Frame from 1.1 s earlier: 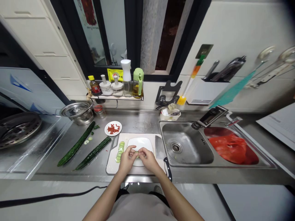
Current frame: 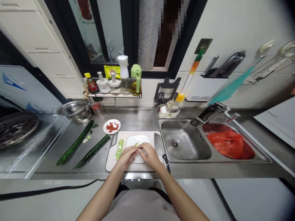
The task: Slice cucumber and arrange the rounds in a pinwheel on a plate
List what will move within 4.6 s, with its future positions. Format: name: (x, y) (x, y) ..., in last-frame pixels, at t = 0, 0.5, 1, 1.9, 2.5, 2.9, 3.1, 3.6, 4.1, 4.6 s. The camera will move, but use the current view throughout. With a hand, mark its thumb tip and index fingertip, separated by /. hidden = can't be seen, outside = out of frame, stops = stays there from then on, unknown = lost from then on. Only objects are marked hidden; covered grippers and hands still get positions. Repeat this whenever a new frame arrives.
thin cucumber slice: (136, 145) (135, 143) (137, 145) (137, 138) (137, 139) (137, 138) (138, 139) (137, 139) stops
left hand: (138, 147)/(137, 149) (138, 146)/(135, 148) (139, 143)/(137, 145) (137, 140)/(136, 139) (137, 139)/(137, 135) (137, 139)/(137, 135) (137, 139)/(138, 135) (137, 140)/(137, 135) (137, 140)/(137, 135) (123, 144)/(123, 139)
right hand: (139, 149)/(138, 150) (139, 147)/(138, 150) (139, 145)/(139, 148) (140, 140)/(140, 140) (140, 142)/(139, 142) (140, 142)/(139, 142) (140, 142)/(139, 142) (140, 143)/(139, 142) (140, 144)/(139, 141) (145, 142)/(145, 140)

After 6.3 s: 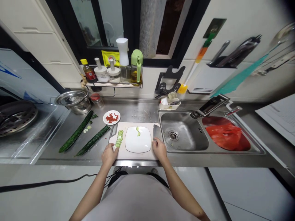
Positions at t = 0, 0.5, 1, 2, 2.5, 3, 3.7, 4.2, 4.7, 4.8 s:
thin cucumber slice: (118, 145) (118, 145) (118, 143) (136, 128) (135, 129) (133, 128) (132, 128) (133, 128) (137, 128) (137, 128)
left hand: (117, 147)/(114, 145) (117, 147)/(114, 146) (117, 143)/(115, 143) (129, 127)/(131, 132) (133, 126)/(138, 133) (135, 130)/(134, 129) (135, 130)/(132, 127) (135, 129)/(132, 128) (136, 129)/(134, 125) (136, 129)/(134, 126)
right hand: (155, 141)/(154, 138) (154, 142)/(153, 140) (154, 142)/(152, 140) (139, 125)/(138, 127) (139, 127)/(138, 128) (138, 128)/(137, 128) (137, 130)/(137, 132) (138, 130)/(138, 130) (140, 127)/(140, 127) (140, 127)/(140, 127)

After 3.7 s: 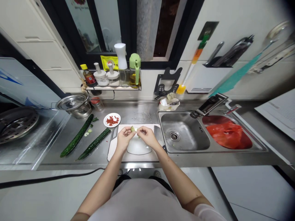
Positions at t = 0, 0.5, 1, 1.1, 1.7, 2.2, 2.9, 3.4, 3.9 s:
thin cucumber slice: (133, 130) (133, 130) (137, 130) (137, 130) (138, 131) (138, 131) (141, 132) stops
right hand: (138, 132)/(137, 133) (138, 131)/(138, 132) (140, 129)/(141, 129) (140, 129)/(141, 129) (141, 130)/(140, 130) (142, 130)/(142, 129) (144, 132)/(145, 131) (144, 132)/(145, 131) (148, 132)/(148, 132)

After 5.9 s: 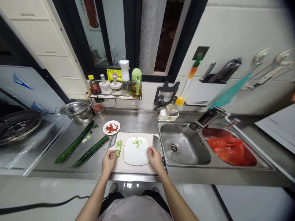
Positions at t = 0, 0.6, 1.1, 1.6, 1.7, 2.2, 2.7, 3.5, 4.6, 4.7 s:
thin cucumber slice: (118, 153) (129, 146) (132, 143) (132, 140) (132, 140) (134, 138) (135, 139) (144, 149) stops
left hand: (117, 151)/(116, 151) (128, 145)/(127, 143) (130, 141)/(130, 141) (131, 142)/(128, 136) (132, 142)/(129, 136) (135, 141)/(132, 135) (136, 143)/(133, 136) (142, 150)/(143, 146) stops
right hand: (148, 150)/(147, 151) (131, 144)/(130, 143) (134, 143)/(133, 144) (134, 144)/(133, 146) (134, 144)/(134, 146) (137, 143)/(136, 146) (137, 144)/(137, 147) (147, 152)/(146, 152) (146, 156)/(145, 153) (146, 155)/(145, 153)

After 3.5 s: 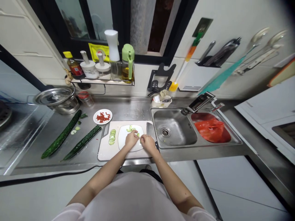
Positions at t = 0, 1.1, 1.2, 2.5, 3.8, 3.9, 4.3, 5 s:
thin cucumber slice: (139, 136) (138, 136) (138, 136) (139, 136) (131, 139) stops
thin cucumber slice: (112, 142) (112, 142) (112, 142) (112, 142) (112, 142) (112, 142) (111, 140) (120, 133)
left hand: (137, 137)/(138, 133) (138, 136)/(138, 134) (138, 136)/(138, 134) (116, 142)/(116, 140) (111, 144)/(109, 143) (111, 144)/(108, 143) (111, 143)/(109, 142) (118, 133)/(117, 131)
right hand: (141, 139)/(141, 139) (141, 142)/(140, 139) (141, 141)/(140, 140) (142, 140)/(139, 137) (144, 141)/(141, 139) (142, 142)/(140, 140) (141, 142)/(139, 140) (125, 129)/(124, 125)

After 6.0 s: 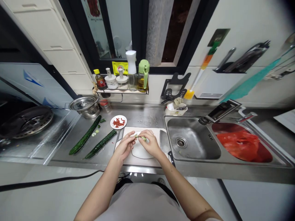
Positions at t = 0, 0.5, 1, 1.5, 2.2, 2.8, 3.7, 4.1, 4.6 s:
thin cucumber slice: (137, 137) (135, 134) (135, 134) (136, 134) (148, 142) (151, 143) stops
left hand: (135, 136)/(134, 131) (137, 136)/(132, 129) (137, 136)/(133, 128) (138, 137)/(135, 130) (148, 143)/(145, 141) (149, 144)/(149, 145) stops
right hand: (139, 137)/(138, 138) (139, 138)/(139, 140) (139, 139)/(139, 141) (140, 139)/(140, 141) (150, 140)/(150, 141) (153, 143)/(153, 144) (157, 141)/(158, 141) (157, 143)/(157, 143) (156, 143)/(158, 143)

